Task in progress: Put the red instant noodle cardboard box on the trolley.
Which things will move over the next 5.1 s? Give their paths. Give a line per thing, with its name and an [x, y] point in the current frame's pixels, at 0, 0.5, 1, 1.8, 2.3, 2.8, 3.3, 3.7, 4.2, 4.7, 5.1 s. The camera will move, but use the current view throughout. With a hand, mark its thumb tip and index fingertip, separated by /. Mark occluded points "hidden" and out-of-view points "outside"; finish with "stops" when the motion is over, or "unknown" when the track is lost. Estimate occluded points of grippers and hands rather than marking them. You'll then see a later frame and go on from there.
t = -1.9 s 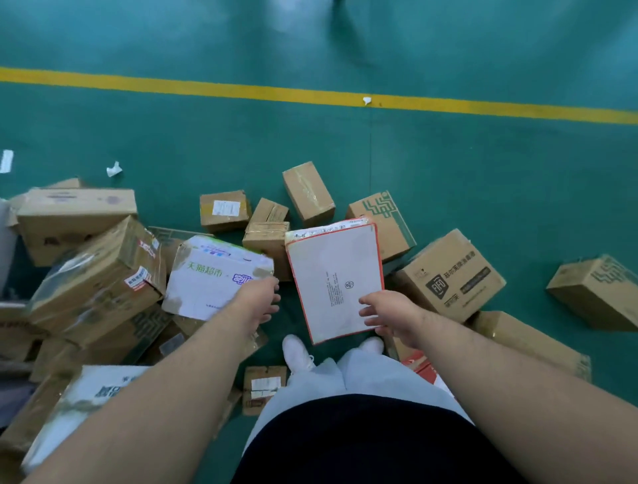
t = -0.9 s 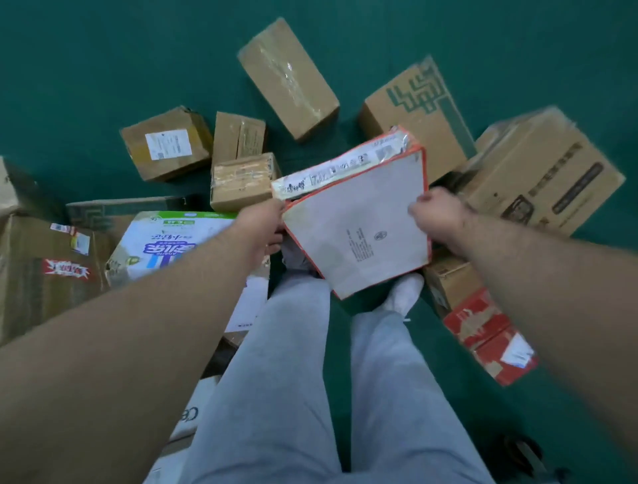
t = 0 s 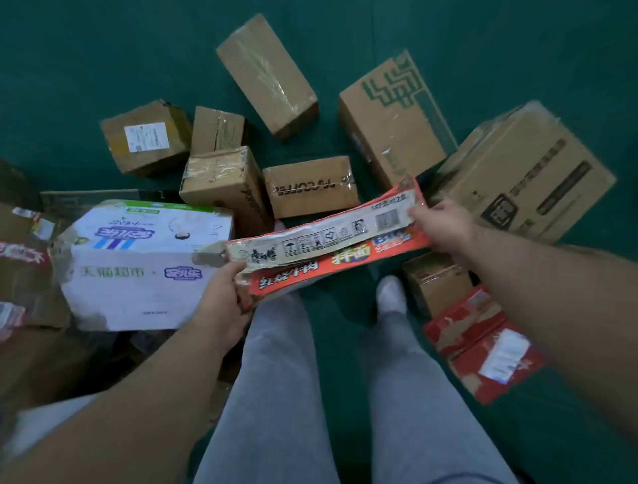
red instant noodle box: [329, 242] [358, 324] outside outside outside outside outside outside outside stops
left hand: [254, 266]/[266, 275] outside outside outside outside outside outside outside outside outside outside
right hand: [405, 208]/[420, 213] [475, 328]/[483, 297] outside outside outside outside outside outside outside outside outside

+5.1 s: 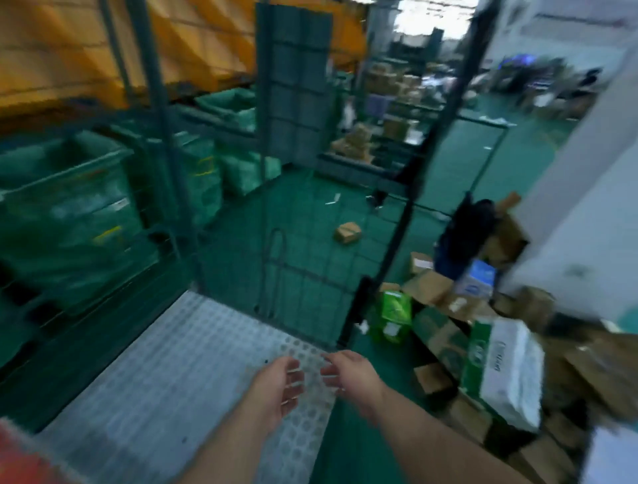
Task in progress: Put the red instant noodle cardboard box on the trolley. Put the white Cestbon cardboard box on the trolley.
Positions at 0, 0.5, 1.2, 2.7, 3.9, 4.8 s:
white Cestbon box: [503, 371] [503, 371] [503, 371] [483, 367] [407, 413] [238, 399]
left hand: [295, 362]/[305, 368] [555, 388]/[569, 401] outside [490, 380]/[485, 381] [417, 440]/[419, 442] [222, 445]/[211, 479]
right hand: [326, 356]/[323, 364] [589, 409]/[579, 415] outside [530, 407]/[528, 409] [501, 333]/[505, 316] [305, 328]/[304, 335]

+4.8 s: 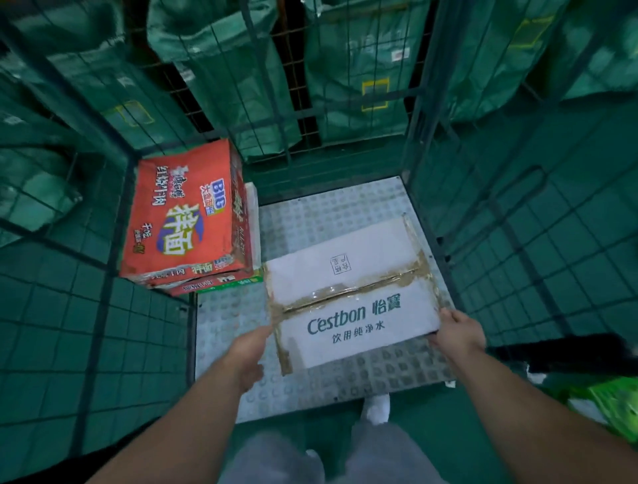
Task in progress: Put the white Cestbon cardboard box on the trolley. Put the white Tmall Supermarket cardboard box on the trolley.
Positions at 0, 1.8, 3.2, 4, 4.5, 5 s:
white Cestbon box: [351, 296] [295, 206] stops
left hand: [277, 323]/[264, 333] [281, 243]/[285, 245] outside unknown
right hand: [439, 310]/[433, 315] [325, 244]/[324, 252] outside unknown

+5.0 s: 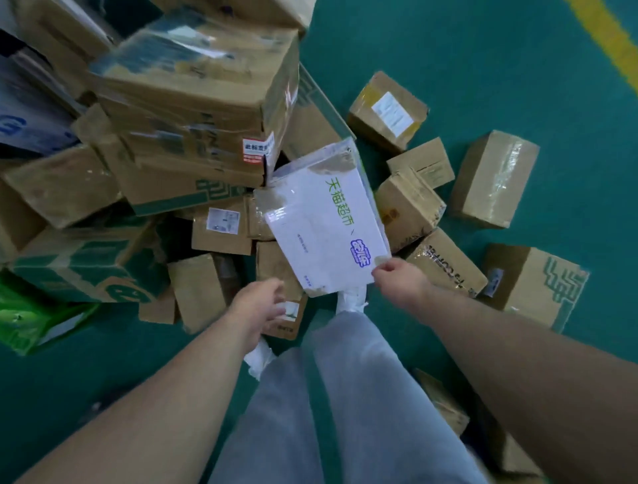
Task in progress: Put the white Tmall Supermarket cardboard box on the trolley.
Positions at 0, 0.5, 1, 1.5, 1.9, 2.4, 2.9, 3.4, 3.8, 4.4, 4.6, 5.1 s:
white Tmall Supermarket box: [324, 220] [329, 216] [353, 253] [245, 394] outside outside outside outside outside outside outside outside
left hand: [281, 283]/[286, 289] [281, 203]/[287, 206] [320, 307]/[331, 303] outside outside outside outside outside outside outside outside outside
right hand: [381, 275]/[376, 276] [366, 166]/[359, 179] [421, 248]/[426, 254] [274, 426]/[300, 391] outside outside outside outside outside outside outside outside

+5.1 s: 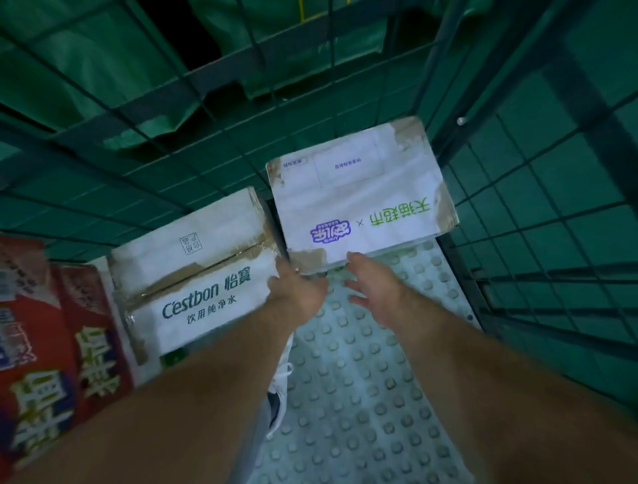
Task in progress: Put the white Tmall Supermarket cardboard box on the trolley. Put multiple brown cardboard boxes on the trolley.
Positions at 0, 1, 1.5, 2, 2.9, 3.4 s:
left hand: [325, 280]/[289, 263] outside outside unknown
right hand: [345, 255]/[343, 259] outside unknown

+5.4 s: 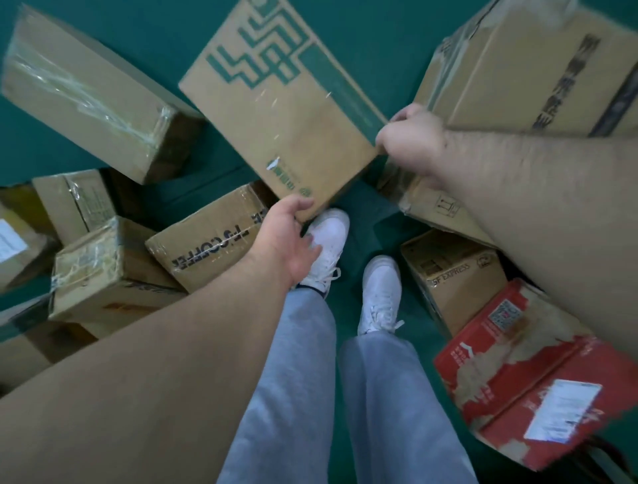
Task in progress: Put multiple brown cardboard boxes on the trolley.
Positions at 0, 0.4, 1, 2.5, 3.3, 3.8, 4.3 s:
brown box with green print: [284, 105] [400, 50] hidden outside outside outside outside
left hand: [319, 199]/[314, 195] outside/[152, 28] unknown
right hand: [380, 141]/[385, 128] outside/[581, 82] unknown

